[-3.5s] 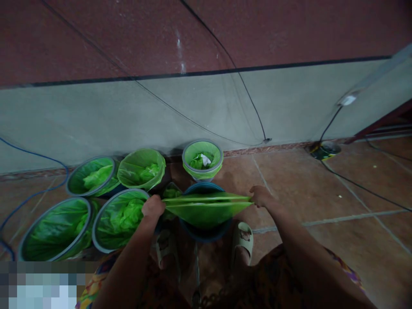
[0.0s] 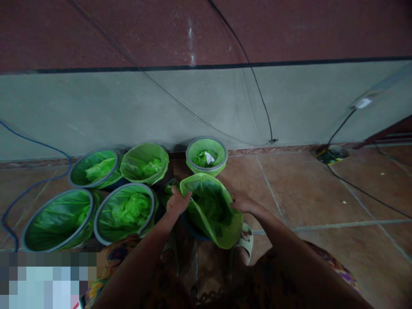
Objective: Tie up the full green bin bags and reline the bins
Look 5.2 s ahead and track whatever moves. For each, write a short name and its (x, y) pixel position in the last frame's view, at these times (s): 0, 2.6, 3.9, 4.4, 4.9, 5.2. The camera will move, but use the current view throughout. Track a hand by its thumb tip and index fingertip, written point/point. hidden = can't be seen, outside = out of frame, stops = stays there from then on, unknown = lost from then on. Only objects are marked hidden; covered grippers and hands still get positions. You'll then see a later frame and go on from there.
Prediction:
left hand: (190, 193)/(174, 189) (178, 196)/(182, 191) (187, 199)/(182, 202) (192, 183)/(197, 182) (211, 186)/(215, 177) (210, 184)/(214, 182)

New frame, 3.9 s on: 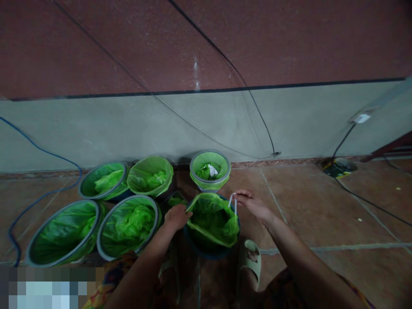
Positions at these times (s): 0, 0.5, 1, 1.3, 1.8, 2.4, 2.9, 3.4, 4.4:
full green drawstring bin bag: (212, 220) (212, 224) (211, 228) (212, 228) (212, 228) (209, 229) (209, 239) (210, 234) (212, 234)
left hand: (191, 212)/(186, 216) (197, 196)/(202, 195) (215, 200)/(219, 190) (214, 198)/(218, 195) (206, 212)/(210, 198) (205, 200)/(208, 209) unknown

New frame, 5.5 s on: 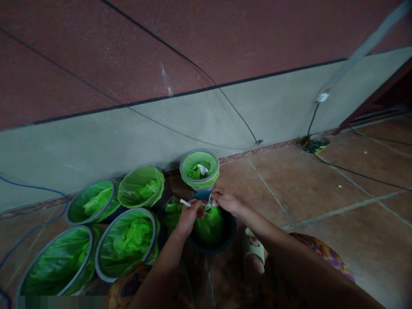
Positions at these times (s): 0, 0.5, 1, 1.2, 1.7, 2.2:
left hand: (203, 201)/(204, 205) (210, 209)/(209, 212) (205, 205)/(208, 207) (203, 203)/(205, 207) (204, 208)/(204, 203) (207, 214)/(208, 212)
right hand: (211, 195)/(212, 202) (206, 198)/(207, 203) (206, 214)/(202, 209) (205, 211)/(200, 202) (209, 208)/(207, 211) (207, 211)/(210, 208)

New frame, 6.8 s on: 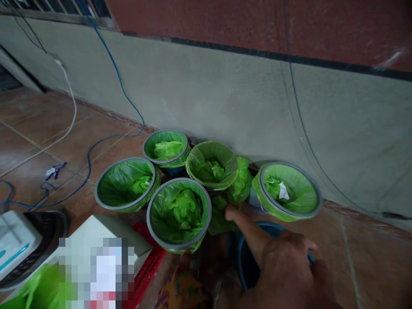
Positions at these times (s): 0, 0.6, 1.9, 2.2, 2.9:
left hand: (323, 265)/(324, 250) (317, 254)/(316, 240) unknown

